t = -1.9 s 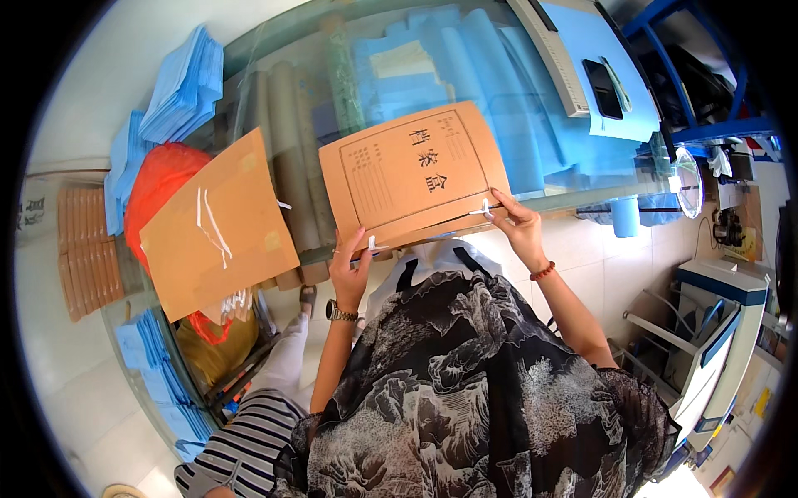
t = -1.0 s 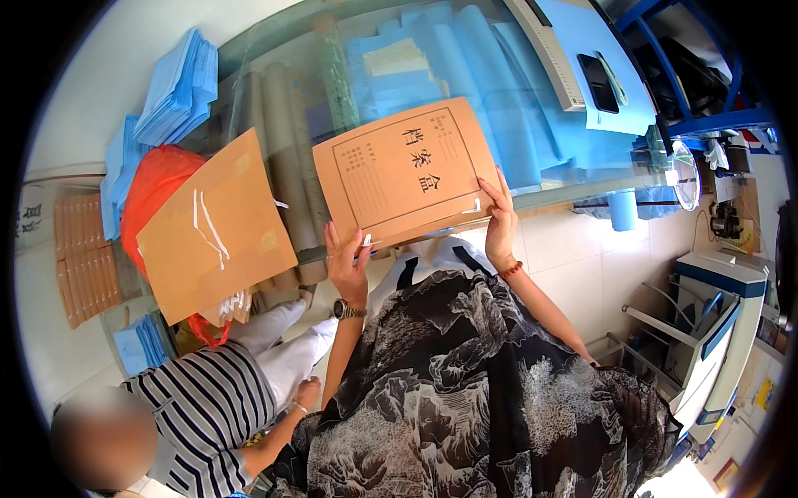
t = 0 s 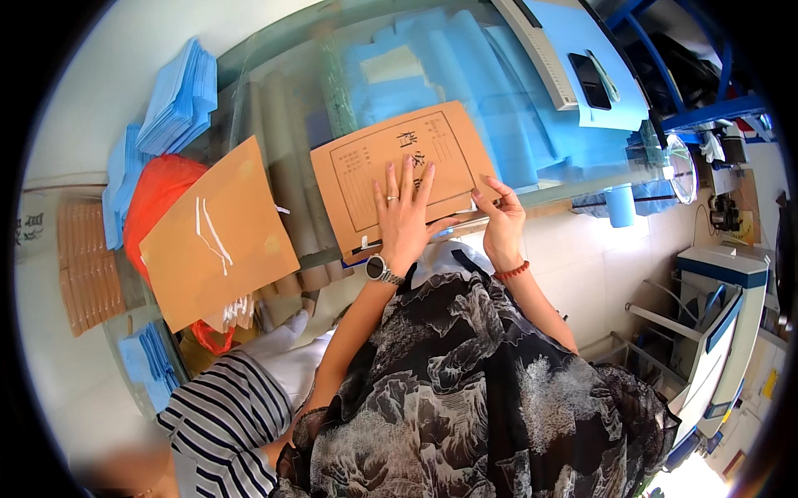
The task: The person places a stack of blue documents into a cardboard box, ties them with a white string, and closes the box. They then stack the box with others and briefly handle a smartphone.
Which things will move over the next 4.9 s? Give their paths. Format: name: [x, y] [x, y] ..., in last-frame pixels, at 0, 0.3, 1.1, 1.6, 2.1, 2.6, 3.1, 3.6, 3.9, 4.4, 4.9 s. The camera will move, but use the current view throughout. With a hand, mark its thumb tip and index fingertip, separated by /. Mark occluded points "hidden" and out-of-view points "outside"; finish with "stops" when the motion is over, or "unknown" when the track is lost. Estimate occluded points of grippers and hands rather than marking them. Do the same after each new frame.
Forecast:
left hand: [455, 220]/[432, 164] [456, 217]/[450, 175] [453, 219]/[455, 195] [455, 225]/[453, 202] [456, 224]/[453, 203] [456, 221]/[454, 204] [453, 221]/[452, 204] [450, 221]/[449, 204] [448, 220]/[448, 203] [444, 218]/[444, 201] [440, 218]/[440, 201]
right hand: [476, 195]/[486, 179] [480, 195]/[487, 181] [499, 210]/[512, 181] [496, 207]/[497, 189] [473, 210]/[472, 224] [487, 220]/[490, 219] [484, 222]/[486, 220] [482, 220]/[482, 217] [477, 217]/[476, 216] [473, 219]/[472, 216] [470, 222]/[469, 214]

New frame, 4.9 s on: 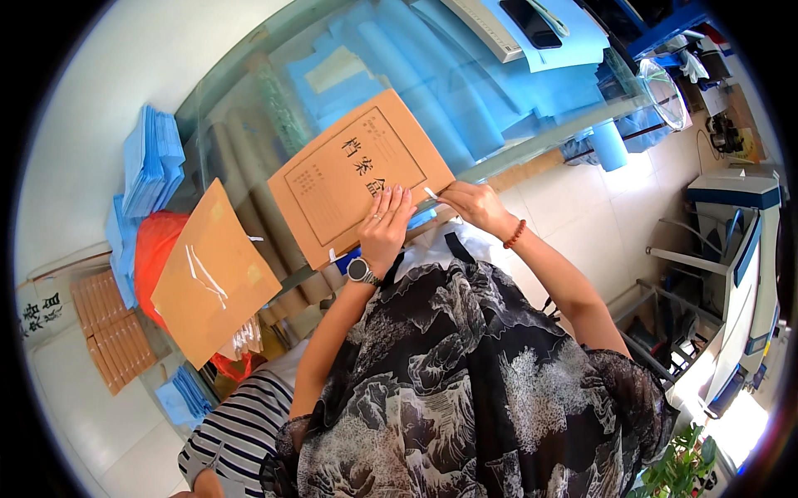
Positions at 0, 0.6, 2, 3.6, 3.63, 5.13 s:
left hand: [412, 208]/[406, 191] [411, 208]/[404, 191] [345, 252]/[326, 236] [345, 253]/[339, 254] [344, 254]/[337, 257] [346, 256]/[343, 267]
right hand: [445, 204]/[441, 197] [430, 202]/[438, 200] [367, 240]/[345, 219] stops

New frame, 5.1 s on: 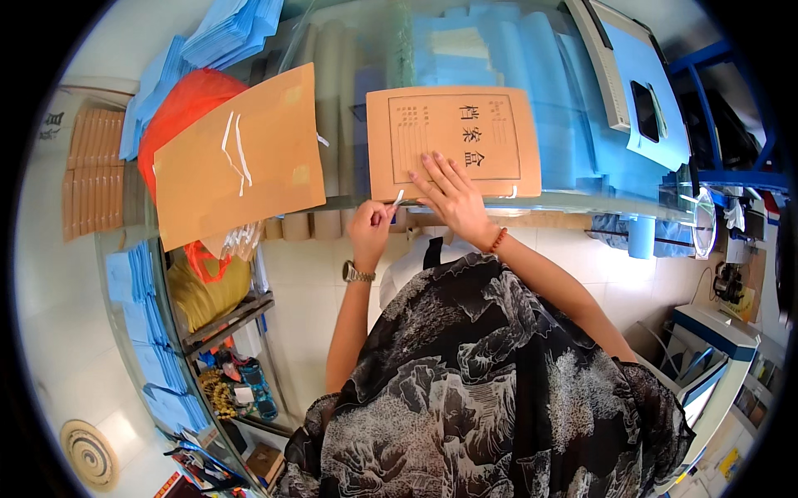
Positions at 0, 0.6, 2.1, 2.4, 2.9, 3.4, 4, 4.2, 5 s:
brown cardboard archive box with white ties: [454, 141] [455, 138] [451, 139] [449, 142] [445, 139] [451, 150] [415, 203] [326, 267] [174, 313]
left hand: [389, 208]/[381, 217] [398, 207]/[393, 209] [399, 212]/[396, 210] [393, 213]/[394, 213] [399, 207]/[403, 210] [377, 172]/[359, 156] [339, 261]/[311, 230] [267, 340]/[238, 320] [171, 384]/[172, 389]
right hand: [421, 201]/[414, 171] [422, 201]/[414, 170] [422, 202]/[412, 170] [421, 204]/[412, 174] [419, 202]/[408, 171] [519, 141]/[525, 124] [505, 181]/[494, 168] [358, 237]/[349, 215] [175, 350]/[176, 326]

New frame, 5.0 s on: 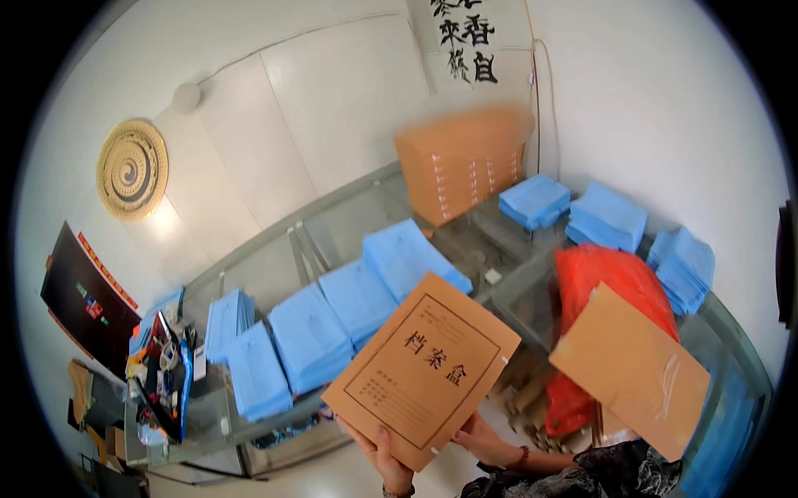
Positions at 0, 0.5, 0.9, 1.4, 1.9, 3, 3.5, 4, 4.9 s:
brown cardboard archive box with white ties: [421, 370] [396, 246] [411, 126] [429, 130] stops
left hand: [379, 432]/[343, 418] [360, 322]/[342, 304] [342, 311]/[347, 305] [372, 279]/[374, 273] [396, 165]/[385, 165] [383, 197]/[389, 199] [396, 208]/[404, 210] [347, 267]/[352, 269] [269, 481]/[275, 477]
right hand: [453, 431]/[450, 402] [428, 280]/[426, 269] [428, 137]/[429, 137] [431, 132]/[434, 140] [438, 135]/[444, 156] [474, 204]/[466, 211] [471, 205]/[464, 210] [429, 244]/[427, 243] [278, 468]/[273, 472]

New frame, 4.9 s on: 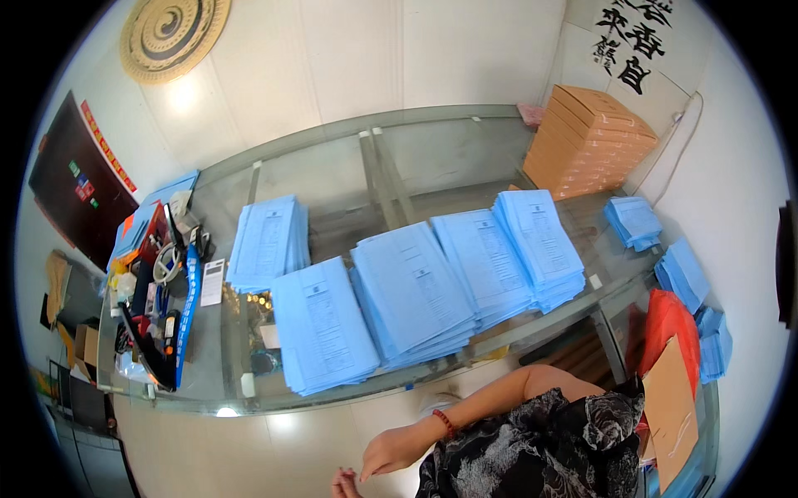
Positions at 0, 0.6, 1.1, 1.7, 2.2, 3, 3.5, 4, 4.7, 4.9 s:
left hand: [343, 479]/[342, 468] [238, 458]/[242, 451] [227, 491]/[230, 489] outside outside [230, 435]/[229, 431] [307, 454]/[310, 450] [399, 452]/[396, 449] [571, 489]/[569, 486] outside
right hand: [379, 475]/[368, 478] outside outside [156, 495]/[157, 497] outside outside outside outside outside outside

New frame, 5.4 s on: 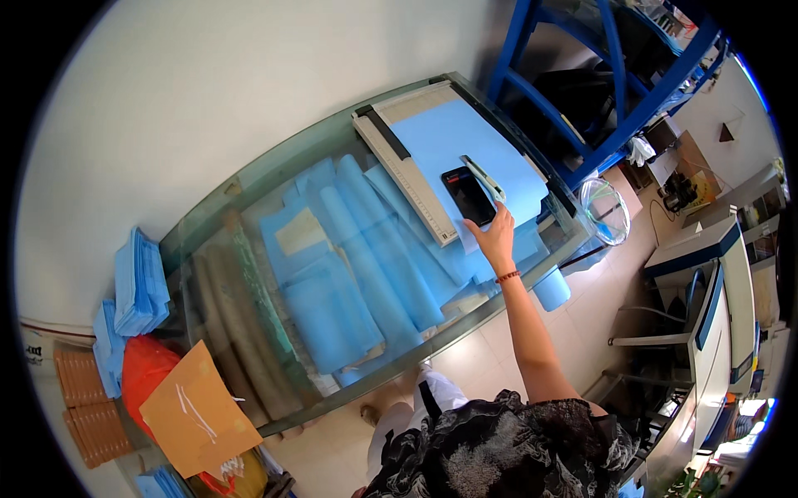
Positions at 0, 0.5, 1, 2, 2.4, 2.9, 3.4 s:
black smartphone: [469, 197] [433, 229] outside outside outside outside outside
left hand: [367, 472]/[367, 471] [365, 408]/[364, 395] outside/[260, 462] outside outside outside outside
right hand: [466, 222]/[495, 201] [441, 253]/[464, 222] [344, 487]/[319, 463] outside outside outside outside

